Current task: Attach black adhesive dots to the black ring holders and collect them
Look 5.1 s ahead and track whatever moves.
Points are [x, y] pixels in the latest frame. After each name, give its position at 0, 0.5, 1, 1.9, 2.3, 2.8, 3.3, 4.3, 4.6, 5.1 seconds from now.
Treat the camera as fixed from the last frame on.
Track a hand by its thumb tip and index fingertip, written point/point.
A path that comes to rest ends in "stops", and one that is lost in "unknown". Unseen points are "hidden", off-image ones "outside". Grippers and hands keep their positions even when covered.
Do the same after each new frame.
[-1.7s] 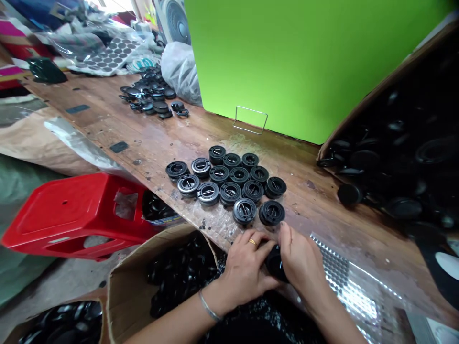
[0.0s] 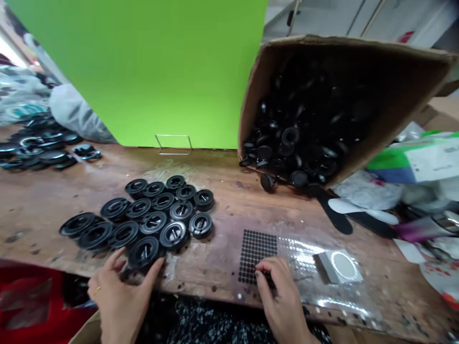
black ring holder: [268, 182] [268, 182] [266, 177] [221, 246] [209, 293] [224, 288] [243, 304] [241, 289] [241, 290] [248, 304]
left hand: [159, 257]/[124, 247] [264, 207]/[263, 191] [278, 182]/[267, 171] [222, 219]/[232, 234] [209, 249]/[216, 280] [218, 253]/[226, 279] [236, 261]/[244, 290] [237, 255]/[243, 282] [237, 256]/[243, 284] [244, 266]/[247, 297]
right hand: [264, 274]/[257, 273] [287, 268]/[281, 265] [283, 270]/[281, 267] [289, 268]/[283, 265] [281, 275]/[279, 281] [280, 285]/[280, 292] [260, 308]/[253, 318] [284, 277]/[282, 282] [288, 281]/[285, 285] [272, 290]/[265, 296]

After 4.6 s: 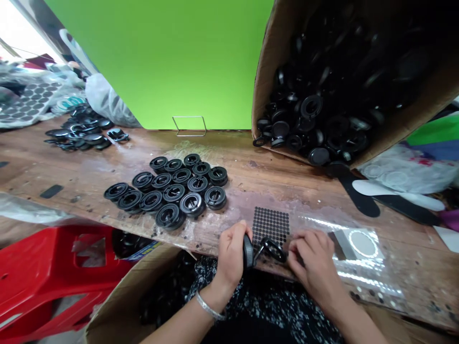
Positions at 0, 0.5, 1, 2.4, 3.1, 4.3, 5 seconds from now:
black ring holder: [249, 251] [254, 263] [242, 260] [245, 247] [256, 269] [266, 277] [249, 253]
left hand: [245, 222]/[251, 246] [252, 230]/[254, 255] [243, 228]/[246, 250] [237, 216]/[249, 231] [254, 235]/[262, 253] [270, 240]/[270, 262] [258, 221]/[268, 241]
right hand: [296, 249]/[292, 252] [278, 253]/[271, 257] [277, 269]/[262, 256] [293, 253]/[291, 258] [274, 249]/[274, 256] [283, 264]/[277, 268] [293, 250]/[288, 251]

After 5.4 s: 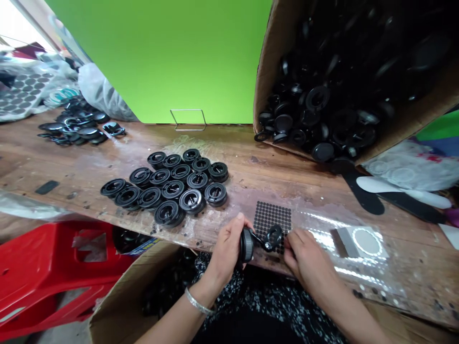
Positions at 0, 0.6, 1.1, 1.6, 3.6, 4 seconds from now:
black ring holder: [169, 213] [169, 213] [169, 213] [169, 213] [169, 213] [164, 222]
black ring holder: [248, 245] [254, 255] [250, 257] [243, 286] [116, 151] [109, 173]
left hand: [244, 215]/[254, 230] [248, 227]/[254, 244] [246, 224]/[256, 240] [249, 241]/[256, 258] [99, 136]/[107, 140] [90, 157]/[110, 153]
right hand: [289, 248]/[287, 251] [277, 248]/[272, 251] [299, 252]/[292, 232] [255, 251]/[272, 294] [248, 263]/[241, 251] [150, 239]/[126, 226]

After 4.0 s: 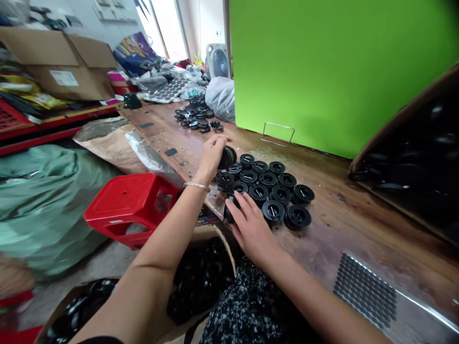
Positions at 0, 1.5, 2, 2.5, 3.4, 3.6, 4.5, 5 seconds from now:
black ring holder: [273, 211] [255, 248] [202, 280] hidden hidden hidden hidden hidden
black ring holder: [297, 217] [297, 217] [297, 217] [291, 217] [269, 252] [217, 286] hidden hidden
black ring holder: [258, 193] [258, 193] [258, 193] [258, 193] [219, 235] [195, 277] hidden hidden
black ring holder: [281, 195] [281, 195] [281, 195] [281, 195] [251, 233] [206, 273] hidden hidden
black ring holder: [287, 181] [287, 181] [287, 181] [287, 181] [287, 181] [287, 181] [287, 181] [288, 196]
right hand: [239, 223]/[228, 204] [238, 260]/[248, 230] [212, 295]/[202, 267] [276, 217]/[285, 199] [249, 256]/[253, 241] [211, 289]/[205, 277] [286, 196]/[293, 183] [289, 205]/[294, 199]

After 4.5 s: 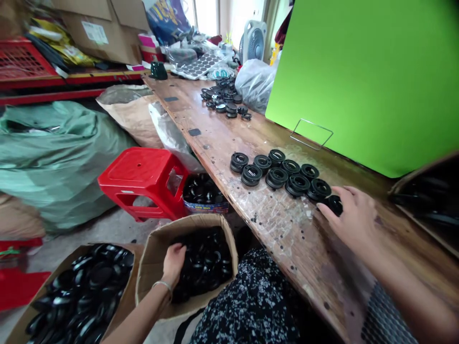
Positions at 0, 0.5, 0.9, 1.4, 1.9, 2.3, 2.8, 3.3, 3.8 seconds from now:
black ring holder: [332, 204] [336, 214] [308, 267] [201, 276] hidden hidden hidden hidden hidden
black ring holder: [319, 189] [322, 204] [287, 249] [195, 269] hidden hidden hidden hidden hidden
black ring holder: [298, 184] [298, 184] [254, 229] [187, 268] hidden hidden hidden hidden hidden
black ring holder: [277, 177] [277, 177] [277, 177] [277, 177] [277, 177] [277, 175] [235, 244] [189, 274] hidden
black ring holder: [290, 167] [290, 167] [290, 167] [290, 167] [290, 167] [288, 168] [280, 183] [201, 258] hidden
black ring holder: [309, 172] [309, 172] [309, 172] [309, 172] [304, 172] [299, 176] [291, 194] [207, 267] hidden
left hand: [191, 234]/[189, 233] [305, 189]/[300, 186] [240, 215]/[259, 223] [187, 265]/[194, 265] [193, 215]/[190, 217] [284, 184]/[283, 177] [229, 224]/[240, 232] [194, 254]/[206, 251] [198, 191]/[197, 192]
right hand: [321, 203]/[330, 190] [323, 213]/[327, 208] [295, 279]/[296, 261] [196, 321]/[197, 272] [295, 181]/[303, 159] [295, 178]/[293, 168] [286, 193]/[285, 188] [194, 303]/[192, 280] [260, 172]/[258, 164]

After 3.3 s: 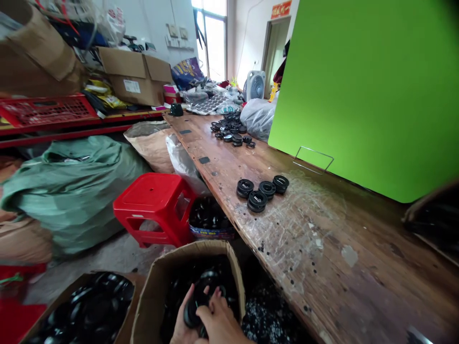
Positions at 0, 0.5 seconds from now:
left hand: [201, 286]/[212, 283] [208, 216]/[207, 217]
right hand: outside/[198, 317] [266, 197]/[265, 190]

